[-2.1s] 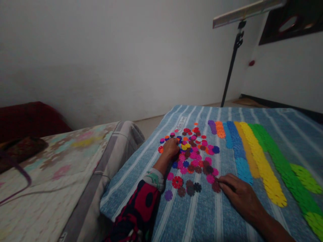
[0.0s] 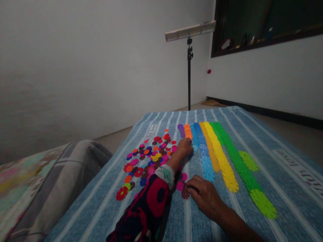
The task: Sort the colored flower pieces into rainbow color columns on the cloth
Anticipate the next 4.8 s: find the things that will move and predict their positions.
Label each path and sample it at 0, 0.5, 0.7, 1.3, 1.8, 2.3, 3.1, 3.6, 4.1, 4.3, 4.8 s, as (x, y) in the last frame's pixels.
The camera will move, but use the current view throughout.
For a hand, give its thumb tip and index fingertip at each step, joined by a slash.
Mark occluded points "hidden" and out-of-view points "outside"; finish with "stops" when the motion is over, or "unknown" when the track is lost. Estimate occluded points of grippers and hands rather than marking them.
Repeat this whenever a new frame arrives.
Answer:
small light blue flower piece: (193, 143) (196, 147) (196, 148) (196, 150) (196, 150) (196, 150) (196, 150) (196, 150) hidden hidden hidden
left hand: (189, 148)/(192, 146) (192, 149)/(194, 147) (192, 149)/(194, 147) (159, 144)/(161, 142) (156, 148)/(160, 146) (156, 145)/(160, 142) (152, 147)/(153, 148) (190, 150)/(192, 152) (188, 149)/(190, 150) (178, 152)/(178, 152) (174, 181)/(175, 178)

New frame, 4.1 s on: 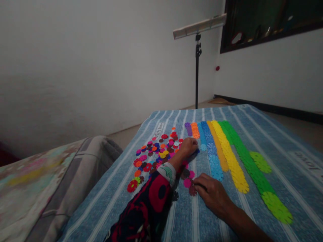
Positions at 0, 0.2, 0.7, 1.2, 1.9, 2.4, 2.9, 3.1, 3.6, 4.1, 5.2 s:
large light blue flower piece: hidden hidden hidden hidden hidden (164, 162) (215, 169) (220, 175) stops
left hand: (195, 147)/(197, 147) (185, 149)/(185, 149) (181, 176)/(182, 174) (174, 179)/(177, 174) (148, 170)/(152, 164) (160, 161)/(164, 159) (212, 169)/(215, 167) (215, 170)/(220, 169) (190, 164)/(194, 163) (171, 161)/(174, 158) (151, 154)/(149, 151)
right hand: (198, 186)/(194, 193) (198, 187)/(194, 191) (198, 189)/(194, 192) (198, 189)/(195, 191) (198, 189)/(195, 191) (198, 187)/(194, 191) (238, 169)/(233, 168) (236, 170)/(233, 169) (206, 192)/(204, 195) (202, 189)/(202, 191) (203, 189)/(201, 194)

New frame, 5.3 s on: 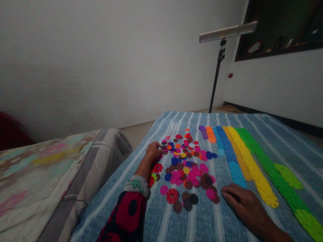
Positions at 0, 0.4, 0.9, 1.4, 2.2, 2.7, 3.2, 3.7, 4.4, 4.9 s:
pale blue flower piece: (191, 145) (191, 145) (191, 145) (190, 145) (187, 144) (185, 153) hidden hidden (195, 143) (222, 149)
left hand: (164, 152)/(161, 148) (160, 148)/(160, 148) (188, 145)/(190, 147) (189, 144)/(190, 145) (186, 144)/(186, 143) (181, 154)/(185, 151) (188, 145)/(191, 144) unknown

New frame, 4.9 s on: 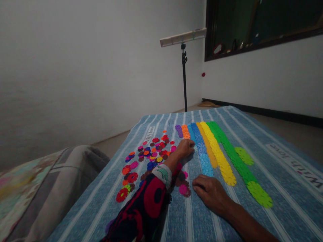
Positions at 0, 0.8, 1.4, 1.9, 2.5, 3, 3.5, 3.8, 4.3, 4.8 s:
left hand: (191, 150)/(194, 148) (191, 152)/(193, 150) (192, 153)/(192, 150) (154, 157)/(154, 159) (138, 172)/(138, 174) (145, 170)/(146, 175) (153, 169)/(155, 170) (187, 160)/(190, 157) (179, 161)/(179, 164) (179, 189)/(182, 183)
right hand: (196, 187)/(192, 192) (196, 187)/(193, 192) (196, 190)/(194, 195) (197, 190)/(196, 195) (196, 190)/(196, 193) (191, 188)/(189, 191) (183, 188)/(181, 195) (183, 188)/(182, 196) (183, 190)/(181, 198) (185, 194)/(183, 200)

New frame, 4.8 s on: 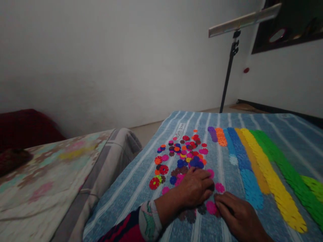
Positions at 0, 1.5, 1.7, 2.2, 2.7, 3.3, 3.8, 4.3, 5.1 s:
orange flower piece: hidden hidden hidden hidden hidden (190, 190) (190, 190) (197, 179) (223, 140)
left hand: (212, 195)/(214, 189) (181, 165)/(182, 163) (186, 177)/(187, 168) (177, 161)/(179, 162) (192, 194)/(194, 187) (184, 180)/(185, 185) (188, 196)/(190, 188) (193, 178)/(188, 180) (218, 141)/(220, 142)
right hand: (219, 203)/(214, 209) (222, 203)/(217, 206) (222, 202)/(218, 204) (224, 200)/(219, 200) (224, 199)/(219, 199) (223, 200)/(217, 201) (223, 199)/(216, 201) (222, 197)/(214, 200) (218, 196)/(212, 200)

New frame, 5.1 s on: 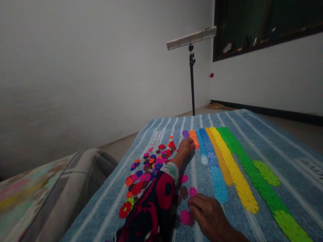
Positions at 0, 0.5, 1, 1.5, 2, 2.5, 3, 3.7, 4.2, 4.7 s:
small purple flower piece: hidden hidden (165, 176) hidden hidden hidden hidden hidden (188, 142) (188, 144)
left hand: (192, 146)/(194, 146) (176, 170)/(176, 169) (165, 176)/(163, 177) (170, 170)/(167, 172) (172, 170)/(167, 170) (175, 171)/(178, 169) (177, 173)/(178, 170) (191, 150)/(193, 150) (188, 146)/(190, 144) (173, 162)/(173, 164)

